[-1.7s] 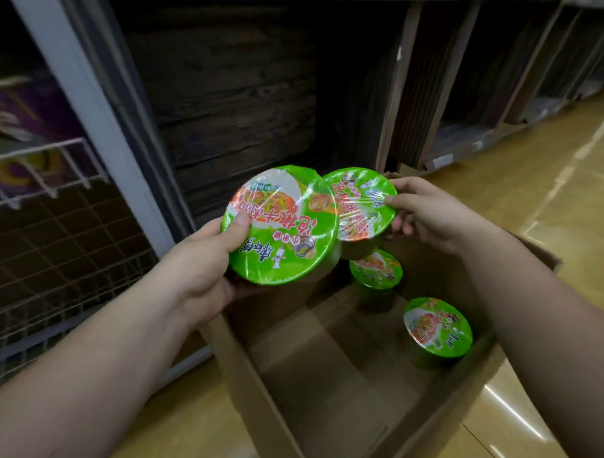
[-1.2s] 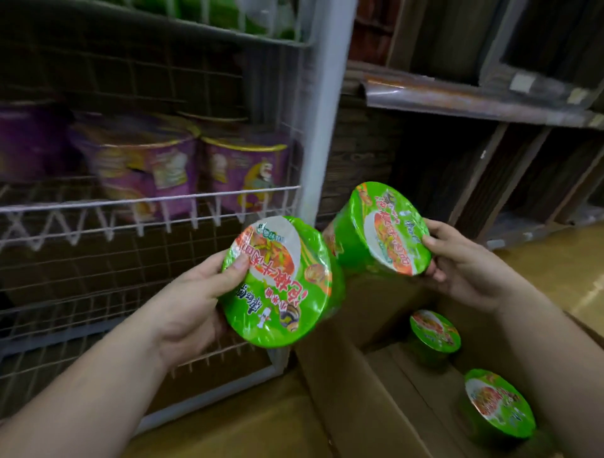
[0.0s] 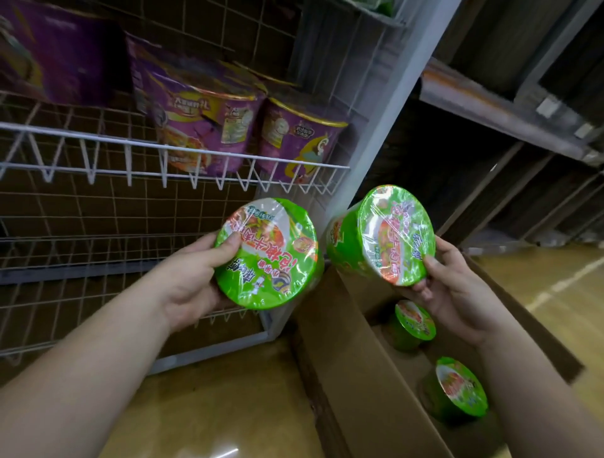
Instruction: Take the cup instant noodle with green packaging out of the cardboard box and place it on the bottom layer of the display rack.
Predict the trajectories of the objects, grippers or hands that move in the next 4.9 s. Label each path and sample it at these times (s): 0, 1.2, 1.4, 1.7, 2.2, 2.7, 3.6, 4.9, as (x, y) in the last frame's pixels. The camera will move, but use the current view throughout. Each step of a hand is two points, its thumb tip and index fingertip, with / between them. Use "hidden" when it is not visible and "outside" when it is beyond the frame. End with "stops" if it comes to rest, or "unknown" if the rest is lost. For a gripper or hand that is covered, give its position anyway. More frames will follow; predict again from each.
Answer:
green instant noodle cup: (269, 255) (153, 274) (161, 281) (167, 268) (178, 236) stops
green instant noodle cup: (385, 236) (237, 258) (233, 262) (233, 252) (237, 228) stops
green instant noodle cup: (412, 325) (412, 325) (412, 325) (412, 325) (412, 325) (412, 325) (413, 322) (390, 306)
left hand: (243, 240)/(252, 235) (141, 259)/(130, 267) (150, 281)/(143, 283) (160, 267)/(158, 275) (169, 257)/(162, 247) (325, 265)/(328, 272) (390, 287)/(396, 286) (387, 292)/(383, 293)
right hand: (422, 260)/(414, 232) (266, 261)/(270, 246) (250, 266)/(257, 258) (243, 259)/(247, 257) (229, 257)/(238, 240) (347, 262)/(330, 262) (420, 324)/(422, 327) (444, 374)/(449, 357)

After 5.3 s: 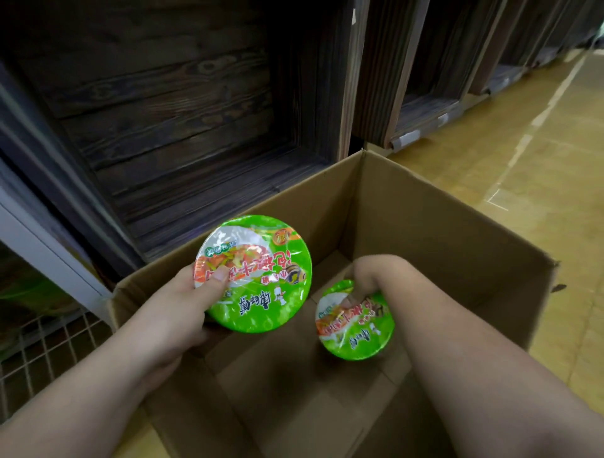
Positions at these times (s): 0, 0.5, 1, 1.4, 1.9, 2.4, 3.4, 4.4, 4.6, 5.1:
green instant noodle cup: (253, 274) (123, 238) outside outside outside outside outside outside outside hidden
green instant noodle cup: (354, 319) (315, 207) (69, 308) outside outside outside outside outside stops
left hand: (225, 264)/(233, 261) (52, 245)/(107, 229) outside outside outside outside outside outside outside (56, 369)/(72, 394)
right hand: (346, 309)/(351, 291) (305, 183)/(299, 162) outside/(22, 250) outside outside outside outside outside outside (43, 297)/(47, 297)

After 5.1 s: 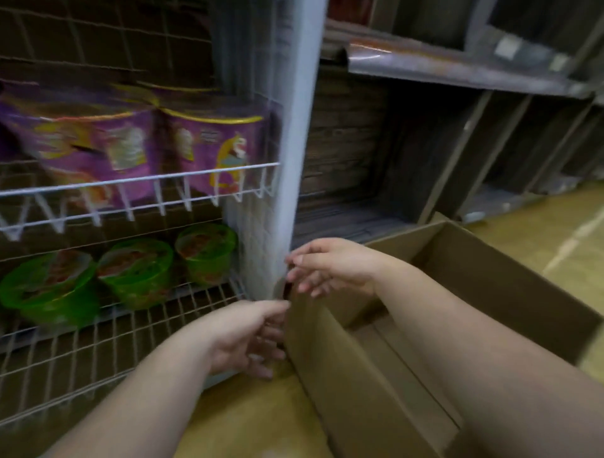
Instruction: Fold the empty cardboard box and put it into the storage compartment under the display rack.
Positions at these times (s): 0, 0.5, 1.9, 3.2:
brown cardboard box: (425, 340) (417, 351) (381, 239) (352, 190)
left hand: (289, 309)/(294, 328) (365, 351)/(336, 331) (362, 234)/(338, 214) (327, 152)/(298, 157)
right hand: (295, 261)/(289, 262) (400, 266)/(389, 267) (542, 222)/(565, 219) (354, 177)/(385, 171)

